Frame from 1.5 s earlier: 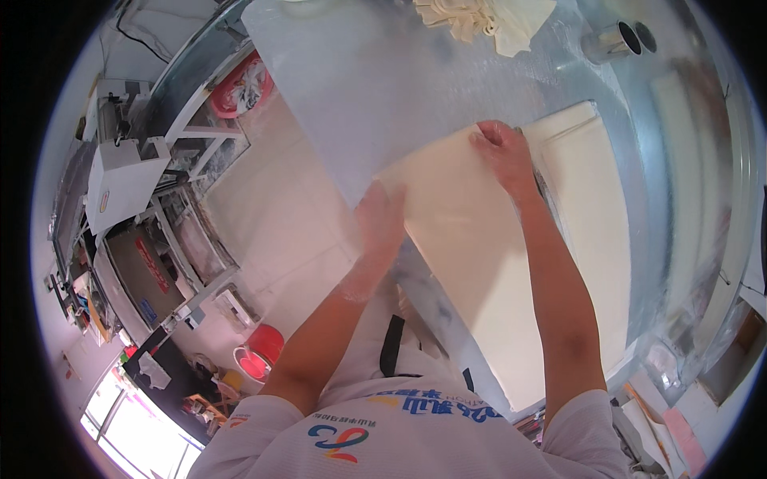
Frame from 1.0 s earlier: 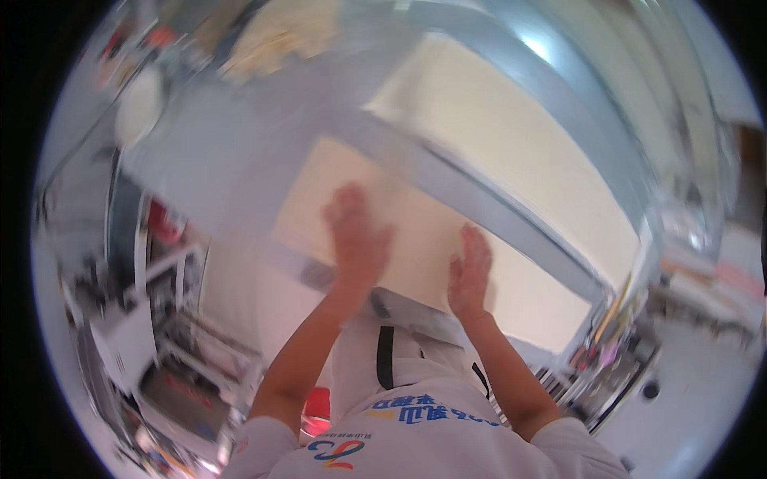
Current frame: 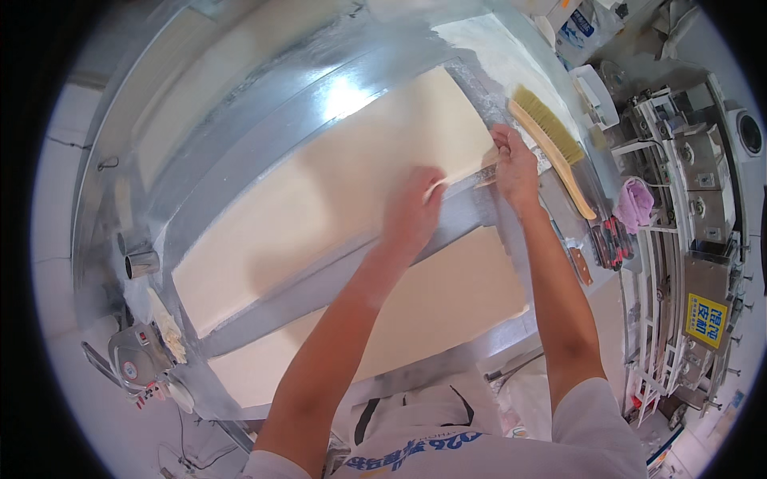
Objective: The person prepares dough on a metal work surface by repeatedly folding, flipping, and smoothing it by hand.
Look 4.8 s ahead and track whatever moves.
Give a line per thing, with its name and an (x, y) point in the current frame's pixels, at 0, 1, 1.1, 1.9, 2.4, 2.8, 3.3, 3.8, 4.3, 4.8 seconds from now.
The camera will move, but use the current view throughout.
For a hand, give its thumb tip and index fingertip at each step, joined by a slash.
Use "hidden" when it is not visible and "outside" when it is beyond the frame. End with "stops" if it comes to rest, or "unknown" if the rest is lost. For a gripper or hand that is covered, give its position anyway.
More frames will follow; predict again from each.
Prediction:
left hand: (442, 187)/(439, 178) (474, 147)/(468, 145) (472, 143)/(466, 141) (475, 164)/(474, 155) (481, 160)/(476, 152) (477, 154)/(470, 150) (477, 150)/(468, 142) (471, 145)/(463, 134) (459, 129)/(454, 126) (471, 151)/(469, 148)
right hand: (508, 151)/(498, 128) (492, 156)/(496, 134) (491, 158)/(496, 136) (491, 151)/(497, 140) (487, 139)/(492, 133) (487, 142)/(492, 131) (481, 143)/(488, 128) (480, 138)/(487, 122) (489, 141)/(495, 126) (462, 119)/(470, 120)

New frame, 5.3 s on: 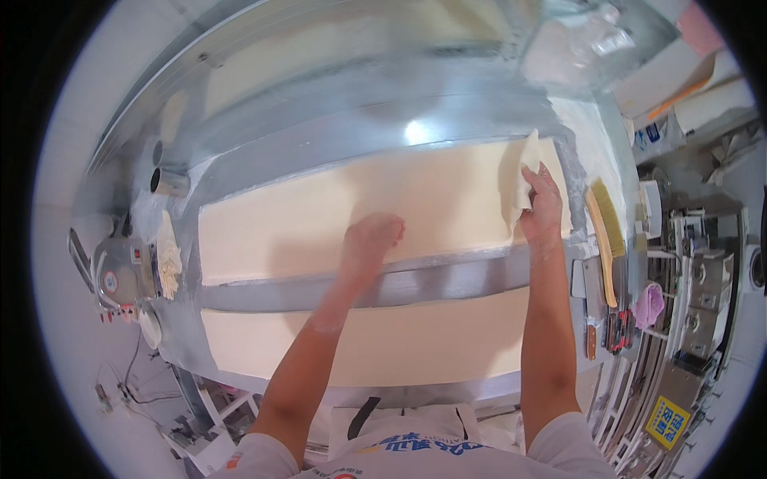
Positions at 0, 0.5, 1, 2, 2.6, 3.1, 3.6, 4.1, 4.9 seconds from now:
long thin dough sheet: (378, 206) (249, 238) (182, 342) (350, 364) (376, 364) (372, 363) (358, 358) (350, 352) (283, 361)
left hand: (397, 229)/(401, 225) (265, 232)/(279, 213) (195, 359)/(199, 345) (195, 343)/(200, 311) (204, 342)/(215, 305) (199, 343)/(212, 315) (214, 347)/(228, 320) (221, 351)/(227, 328) (219, 345)/(224, 327)
right hand: (526, 168)/(523, 155) (260, 355)/(258, 348) (211, 283)/(206, 273) (472, 344)/(469, 323) (527, 342)/(528, 337) (532, 342)/(533, 336) (537, 335)/(541, 330) (544, 333)/(547, 331) (387, 335)/(395, 319)

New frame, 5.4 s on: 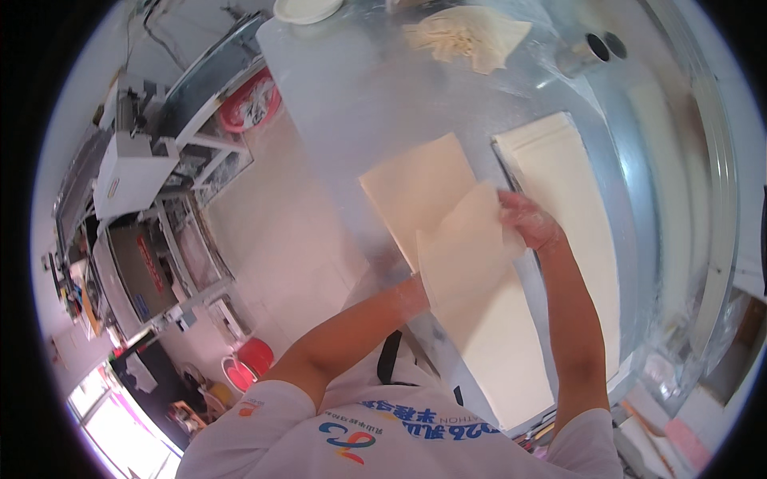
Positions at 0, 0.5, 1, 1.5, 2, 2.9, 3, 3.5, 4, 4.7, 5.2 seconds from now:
long thin dough sheet: (479, 293) (465, 257) (456, 255) (458, 258) (462, 255) (458, 252) (457, 252) (458, 253) (458, 250) (465, 254) (468, 262)
left hand: (486, 247)/(504, 244) (385, 189)/(391, 183) (379, 178)/(370, 171) (376, 176)/(373, 165) (388, 166)/(386, 163) (403, 166)/(400, 140) (412, 165)/(409, 138) (406, 162)/(396, 159) (419, 161)/(410, 135) (423, 160)/(427, 153) (420, 154)/(423, 147)
right hand: (496, 212)/(478, 202) (454, 150)/(452, 145) (457, 141)/(468, 152) (457, 142)/(464, 138) (480, 134)/(483, 129) (463, 141)/(466, 139) (462, 143)/(465, 142) (454, 133)/(458, 130) (447, 144)/(449, 125) (478, 225)/(483, 221) (483, 229)/(487, 226)

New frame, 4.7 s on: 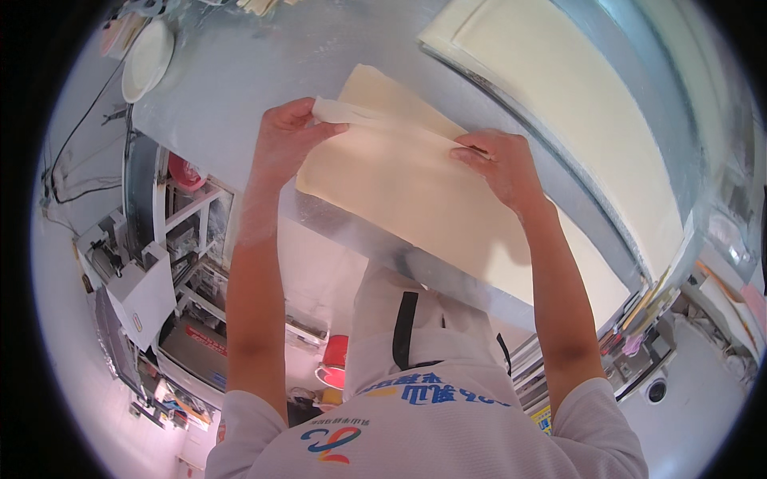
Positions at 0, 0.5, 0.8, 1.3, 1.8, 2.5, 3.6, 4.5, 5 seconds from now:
long thin dough sheet: (455, 204) (456, 208) (455, 207) (479, 219) (482, 225) (483, 230) (489, 225) (492, 216) (493, 214)
left hand: (341, 126)/(341, 115) (335, 120)/(335, 109) (333, 97)/(326, 83) (494, 190)/(511, 179) (498, 190)/(511, 184) (512, 212)/(518, 201) (524, 186)/(526, 180) (523, 206)/(517, 179) (521, 217)/(515, 200)
right hand: (456, 157)/(460, 148) (464, 160)/(468, 152) (477, 156)/(480, 143) (527, 215)/(534, 204) (531, 215)/(541, 203) (536, 228)/(541, 218) (502, 279)/(492, 285) (489, 270)/(477, 274) (488, 264)/(477, 273)

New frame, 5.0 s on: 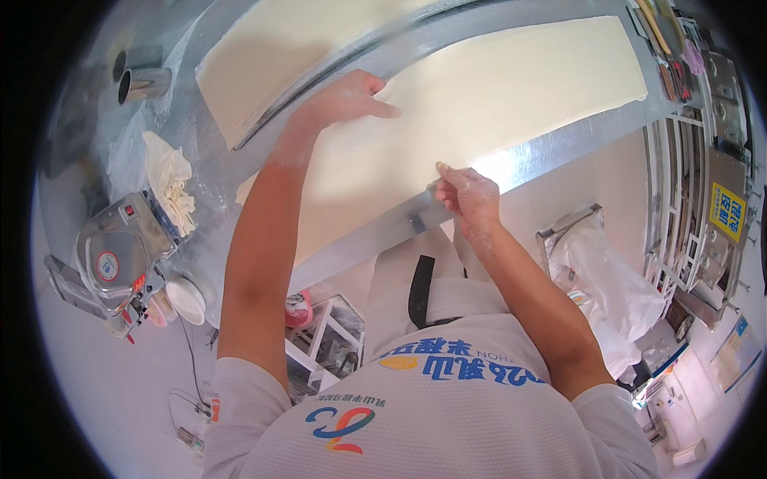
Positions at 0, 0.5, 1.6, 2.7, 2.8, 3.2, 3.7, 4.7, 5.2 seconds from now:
long thin dough sheet: (429, 122) (424, 116) (441, 112) (510, 97) stops
long thin dough sheet: (324, 30) (324, 30) (324, 30) (324, 30) (324, 30) (324, 30) outside stops
left hand: (395, 116)/(387, 110) (391, 116)/(383, 109) (373, 87)/(358, 85) (495, 137)/(498, 93) (509, 118)/(512, 76) (530, 74)/(527, 36) outside outside outside
right hand: (440, 166)/(446, 179) (440, 159)/(456, 170) (478, 155)/(494, 164) (551, 103)/(574, 81) (555, 90)/(574, 67) (622, 72)/(632, 58) outside outside outside

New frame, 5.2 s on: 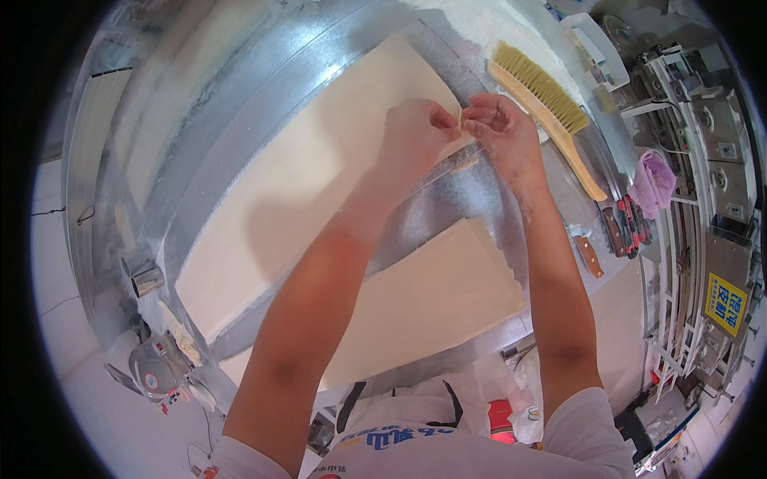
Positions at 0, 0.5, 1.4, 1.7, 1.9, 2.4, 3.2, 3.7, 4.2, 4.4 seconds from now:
long thin dough sheet: (318, 174) (308, 181) (304, 194) (306, 195) (304, 194) (314, 192) (305, 195) (317, 196) (308, 187) (313, 189)
left hand: (458, 132)/(447, 130) (393, 101)/(393, 100) (282, 251)/(286, 249) (313, 164)/(317, 167) (329, 125)/(332, 128) (376, 108)/(355, 115) (340, 103)/(333, 89) (354, 97)/(357, 85) (371, 50)/(370, 48) (388, 41)/(385, 39)
right hand: (466, 127)/(472, 103) (459, 116)/(469, 95) (347, 128)/(366, 102) (348, 132)/(361, 109) (403, 99)/(403, 85) (370, 159)/(370, 143) (389, 113)/(375, 93) (413, 137)/(415, 121) (395, 96)/(403, 79) (405, 84)/(410, 78)

